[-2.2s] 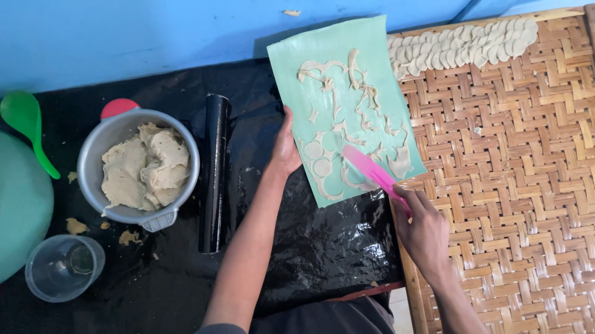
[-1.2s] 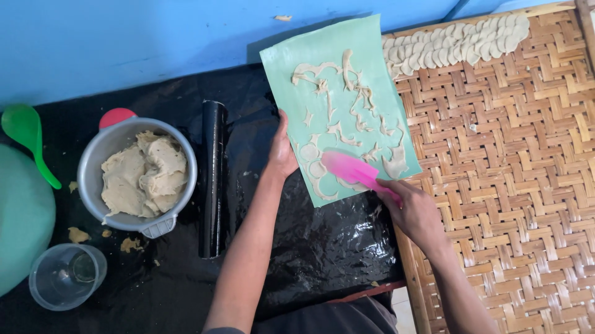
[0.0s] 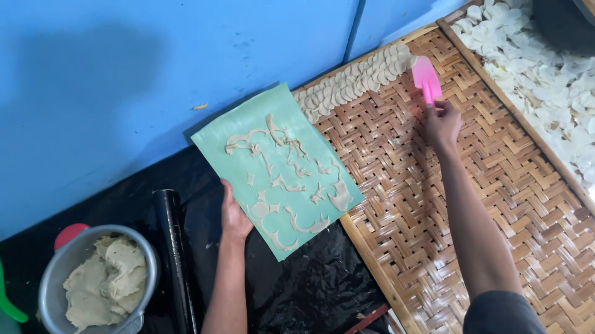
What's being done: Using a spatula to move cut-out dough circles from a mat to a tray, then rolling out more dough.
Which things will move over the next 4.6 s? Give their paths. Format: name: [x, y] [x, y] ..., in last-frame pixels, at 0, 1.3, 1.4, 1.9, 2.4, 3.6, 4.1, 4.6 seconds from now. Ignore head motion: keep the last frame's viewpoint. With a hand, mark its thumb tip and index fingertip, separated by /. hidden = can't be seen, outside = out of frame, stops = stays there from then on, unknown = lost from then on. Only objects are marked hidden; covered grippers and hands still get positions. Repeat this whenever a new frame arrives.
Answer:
pink spatula: [429, 87] [299, 214] [298, 211] [304, 202] [298, 209] [331, 168] [426, 95] [432, 89]
cut-out dough circle: [259, 210] [259, 210] [259, 210] [259, 210] [259, 210] [309, 150] [416, 74] [399, 67]
right hand: [431, 104]/[434, 104] [323, 228]/[320, 217] [320, 224]/[317, 213] [323, 223]/[322, 211] [317, 224]/[316, 212] [351, 191]/[347, 190] [428, 113]/[429, 114] [433, 104]/[438, 103]

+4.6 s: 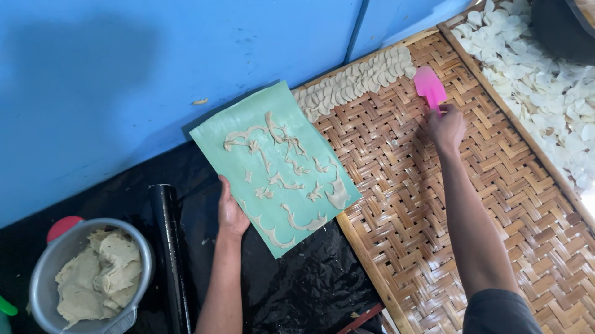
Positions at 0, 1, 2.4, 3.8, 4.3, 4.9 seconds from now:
light green plastic mat: [276, 168] [232, 210] [234, 221] stops
pink spatula: [432, 94] [322, 216] [279, 269] [250, 236] [324, 225] [267, 242]
beige dough scraps: [284, 176] [237, 219] [247, 222] [235, 210] [249, 210] [233, 215]
left hand: [219, 176]/[244, 164] [176, 208]/[175, 193] [241, 312]/[205, 295] [230, 316]/[212, 295] [233, 312]/[206, 293] [232, 305]/[211, 290]
right hand: [433, 109]/[438, 108] [340, 243]/[341, 227] [305, 300]/[296, 277] [283, 257]/[269, 240] [353, 242]/[349, 228] [314, 253]/[288, 235]

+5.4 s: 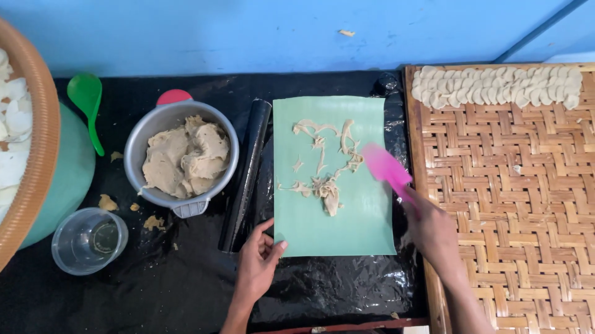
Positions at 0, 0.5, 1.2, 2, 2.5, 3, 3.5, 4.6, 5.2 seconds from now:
pink spatula: [392, 174] [385, 152] [355, 162] [370, 170] [343, 157] [333, 171] [347, 154] [385, 197] [365, 216]
beige dough scraps: [327, 172] [325, 174] [319, 178] [322, 186] [318, 185] [317, 186] [323, 185] [341, 201] [337, 204]
right hand: [407, 204]/[408, 187] [399, 181]/[399, 164] [382, 181]/[371, 164] [408, 189]/[396, 171] [376, 174]/[363, 157] [365, 163]/[349, 158] [379, 165]/[367, 152] [425, 221]/[412, 201] [395, 253]/[389, 229]

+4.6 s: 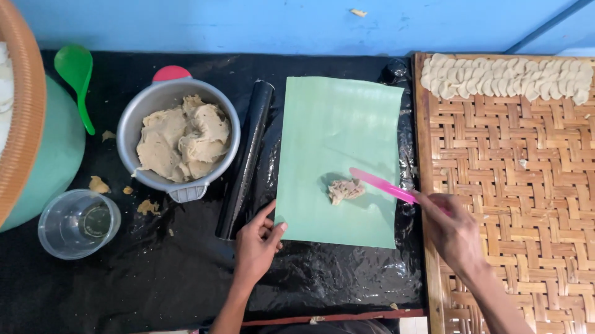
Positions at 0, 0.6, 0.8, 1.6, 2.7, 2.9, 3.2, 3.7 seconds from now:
pink spatula: [389, 188] [367, 207] [378, 208] [382, 199] [430, 162] stops
black rolling pin: [244, 161] [244, 161] [244, 161] [244, 161] [322, 185] [321, 192] [314, 194] [310, 217]
beige dough scraps: [346, 190] [342, 194] [342, 194] [340, 202] stops
left hand: [285, 226]/[277, 201] [282, 223]/[275, 201] [282, 224]/[275, 202] [261, 210]/[235, 191] [273, 212]/[282, 181] [273, 213]/[297, 182] [300, 212]/[299, 177] [298, 232]/[293, 212]
right hand: [427, 214]/[416, 193] [395, 245]/[391, 221] [399, 248]/[398, 227] [402, 246]/[401, 217] [393, 183]/[402, 167] [386, 166]/[396, 147] [357, 175]/[356, 151] [349, 226]/[357, 191]

